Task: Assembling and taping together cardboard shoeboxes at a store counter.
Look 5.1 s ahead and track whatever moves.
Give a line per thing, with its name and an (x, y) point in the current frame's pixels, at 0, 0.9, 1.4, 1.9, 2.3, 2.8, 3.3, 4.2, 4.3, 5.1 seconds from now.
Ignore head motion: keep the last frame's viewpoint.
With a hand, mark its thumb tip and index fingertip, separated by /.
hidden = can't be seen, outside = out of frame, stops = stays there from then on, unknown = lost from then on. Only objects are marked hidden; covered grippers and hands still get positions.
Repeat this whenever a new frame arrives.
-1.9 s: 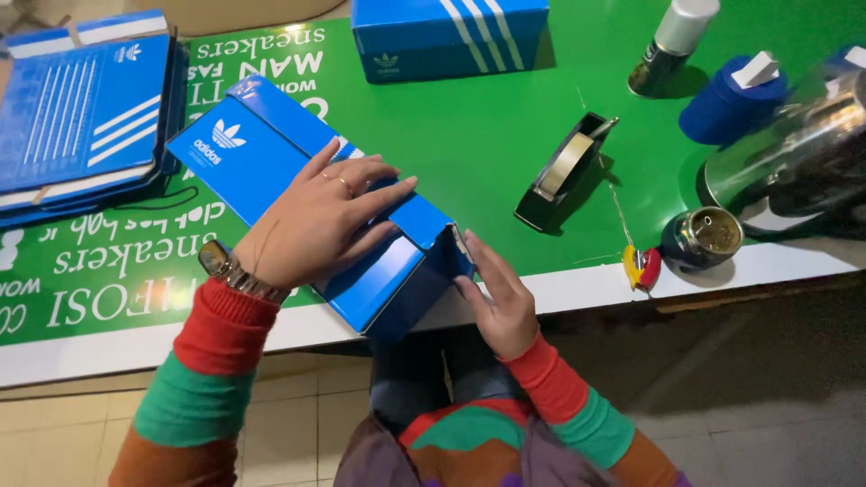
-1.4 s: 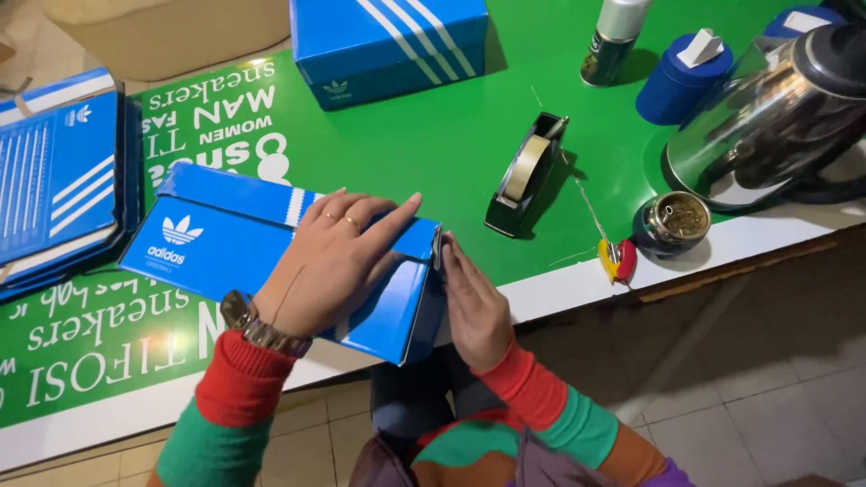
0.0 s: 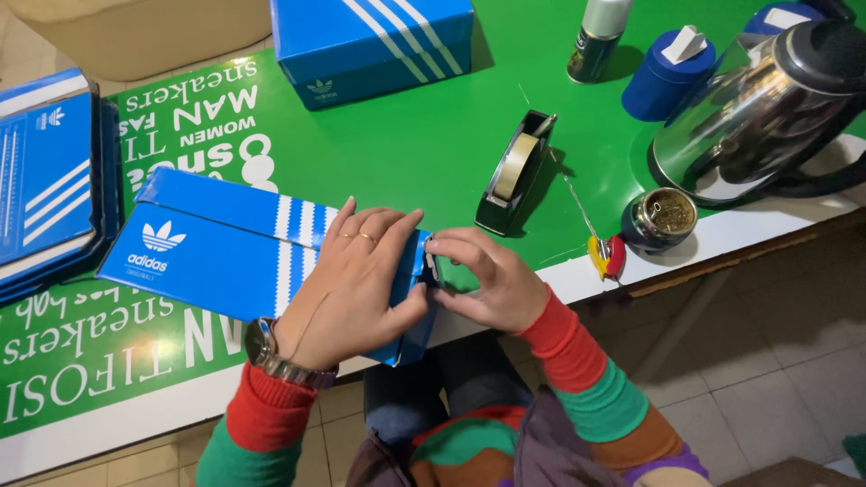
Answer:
blue Adidas shoebox: (271, 260) (269, 264) (272, 261) (279, 217) (271, 228) (270, 231) (260, 228) (260, 228) (259, 234) (260, 239)
black tape dispenser: (514, 173) (514, 173) (514, 173) (514, 173) (514, 173) (514, 173) (514, 173) (499, 183) (498, 185) (482, 196)
left hand: (423, 289)/(416, 210) (409, 275)/(418, 221) (430, 296)/(394, 226) (390, 334)/(383, 267) (388, 326)/(367, 298) (381, 325)/(369, 318) stops
right hand: (438, 294)/(434, 244) (434, 293)/(432, 248) (429, 293)/(442, 258) (410, 326)/(421, 274) (410, 312)/(414, 286) (418, 302)/(417, 290) (538, 255)/(550, 231) (535, 211)/(529, 211) (527, 209)/(526, 210) (557, 237)/(547, 236)

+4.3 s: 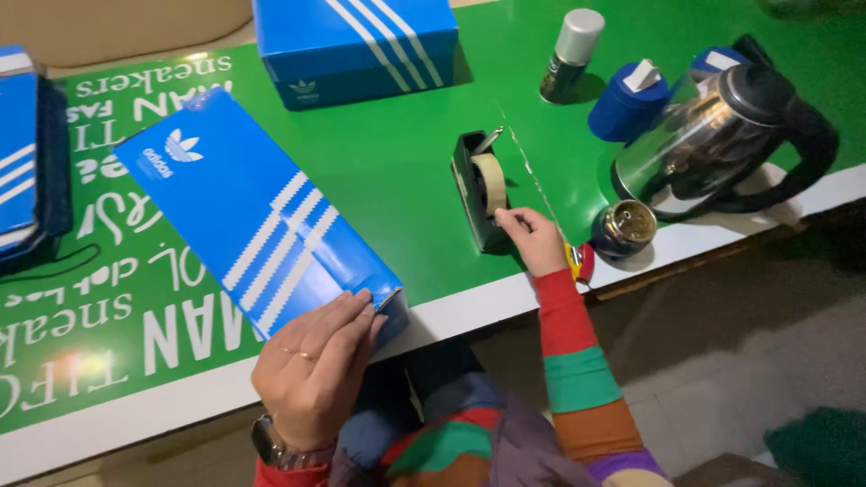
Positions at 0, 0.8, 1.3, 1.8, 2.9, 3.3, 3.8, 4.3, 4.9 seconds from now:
strip of clear tape: hidden hidden (515, 233) (499, 268) (401, 292) (401, 292) (396, 295) (400, 290) (385, 291)
right hand: (503, 216)/(501, 217) (529, 244)/(520, 243) (523, 238)/(523, 236) (512, 275)/(515, 264) (429, 290)/(420, 298) (421, 288)/(418, 299) (416, 287)/(412, 300) (415, 294)/(434, 293) (404, 300)/(402, 289)

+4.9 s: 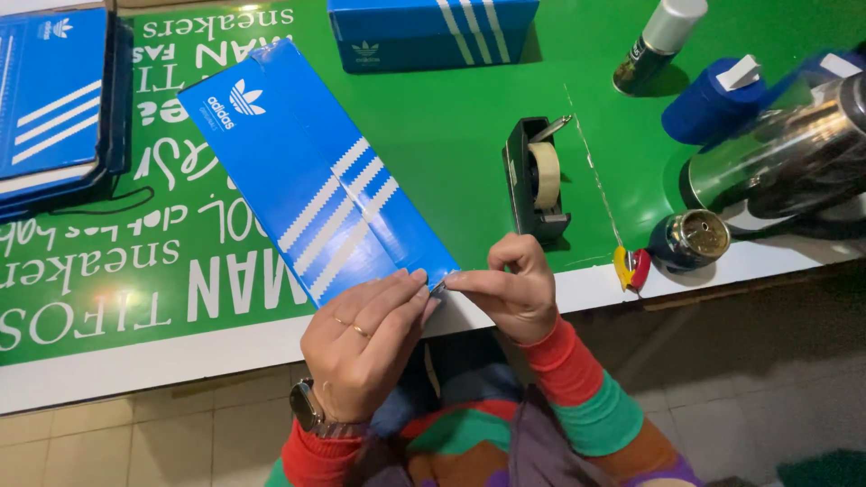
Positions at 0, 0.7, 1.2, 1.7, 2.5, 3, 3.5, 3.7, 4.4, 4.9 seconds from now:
blue Adidas shoebox: (314, 179) (314, 176) (314, 177) (308, 197) (304, 204) (312, 201) (310, 202) (304, 203) (293, 218) (310, 206)
metal-rimmed mate cup: (690, 241) (690, 241) (690, 241) (690, 241) (695, 433) (720, 441) (647, 200) (623, 210) (659, 217) (659, 217)
steel electric kettle: (788, 160) (788, 160) (788, 160) (788, 160) (788, 160) (788, 160) (788, 160) (788, 160) (766, 162) (757, 166)
left hand: (426, 298)/(419, 289) (424, 295)/(417, 287) (418, 292)/(414, 288) (403, 320)/(397, 311) (383, 317)/(379, 311) (383, 319)/(376, 309) (386, 319)/(380, 312) (384, 321)/(377, 313) (391, 320)/(382, 314) (407, 310)/(400, 304)
right hand: (450, 289)/(453, 279) (446, 289)/(422, 257) (435, 292)/(429, 267) (646, 279)/(681, 261) (622, 455)/(729, 362) (674, 482)/(721, 393) (599, 237)/(643, 164) (582, 243)/(613, 177) outside outside

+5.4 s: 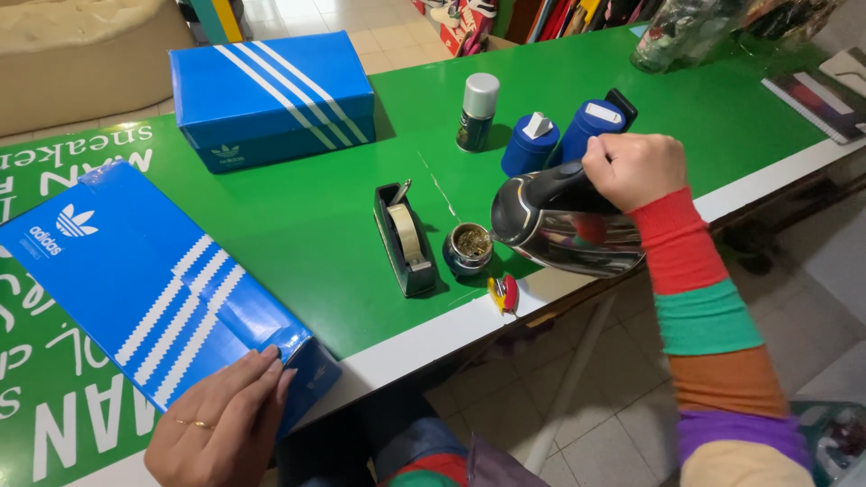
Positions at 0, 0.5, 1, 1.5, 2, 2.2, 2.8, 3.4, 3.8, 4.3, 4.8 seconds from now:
metal-rimmed mate cup: (468, 250) (468, 250) (468, 250) (468, 250) (468, 250) (468, 250) (473, 282) (444, 423) (442, 416) (446, 417) (448, 405)
steel electric kettle: (568, 221) (570, 219) (572, 223) (599, 215) stops
left hand: (284, 368)/(273, 362) (286, 369)/(273, 364) (286, 369)/(275, 367) (288, 376)/(277, 371) (287, 384)/(279, 378) (289, 387)/(280, 380) (290, 376)/(278, 374) (286, 372)/(274, 372) (287, 370)/(275, 367) (286, 373)/(274, 370) (283, 374)/(271, 375)
right hand: (592, 143)/(601, 160) (591, 136)/(605, 160) (642, 141)/(631, 161) (718, 189)/(687, 202) (627, 232)/(641, 215) (471, 295)/(510, 221) (459, 324)/(492, 248) (460, 478)/(466, 393) (460, 463)/(471, 395) (465, 460)/(471, 394) (441, 474)/(465, 366)

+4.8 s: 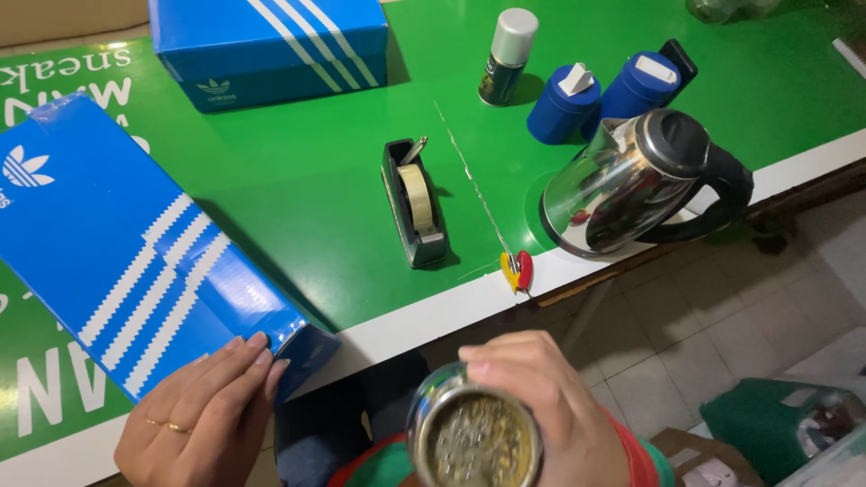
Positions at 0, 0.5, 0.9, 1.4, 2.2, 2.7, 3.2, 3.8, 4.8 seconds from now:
blue Adidas shoebox: (133, 252) (136, 255) (131, 259) (125, 265) (131, 275) stops
black tape dispenser: (414, 203) (414, 203) (414, 203) (414, 203) (414, 203) (413, 226) (415, 230) (413, 231) (390, 253)
metal-rimmed mate cup: (474, 430) (520, 216) (497, 199) (472, 198) stops
strip of clear tape: hidden hidden hidden hidden hidden hidden hidden (450, 275) (409, 409)
left hand: (275, 355)/(260, 358) (281, 350)/(267, 353) (280, 357)/(266, 356) (282, 359)/(271, 356) (345, 416)/(345, 394) (425, 304)/(407, 268) (428, 286)/(418, 270) (426, 286)/(417, 271) (385, 424)/(375, 414)
right hand: (449, 474)/(482, 364) (498, 247)/(541, 183) (480, 220)/(515, 173) (461, 222)/(484, 167) (434, 261)/(447, 229) (442, 278)/(441, 255) (434, 249)/(434, 254) (458, 297)/(460, 306) (441, 420)/(449, 424)

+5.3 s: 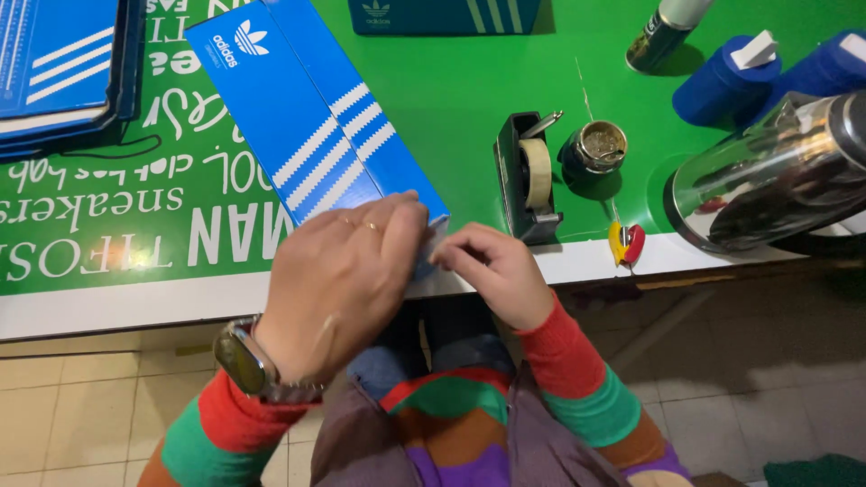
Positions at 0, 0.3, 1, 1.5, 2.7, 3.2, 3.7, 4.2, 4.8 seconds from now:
blue Adidas shoebox: (319, 142) (319, 142) (322, 138) (321, 136) (308, 141) (315, 137) (310, 141) (313, 147) (292, 151)
strip of clear tape: (430, 243) (426, 232) (418, 224) (421, 220) (412, 210) (400, 199) (395, 213) (384, 209) (384, 209)
left hand: (408, 243)/(411, 217) (400, 234)/(401, 218) (403, 229)/(400, 198) (408, 228)/(400, 199) (387, 200)/(372, 198) (375, 194)/(361, 184) (383, 259)/(380, 234) (388, 267)/(380, 243) (398, 250)/(401, 227)
right hand: (447, 255)/(440, 259) (435, 243)/(429, 246) (431, 237)/(434, 240) (429, 234)/(445, 183) (427, 238)/(424, 194) (420, 248)/(408, 223) (403, 254)/(376, 197) (421, 249)/(404, 228) (435, 243)/(428, 218)

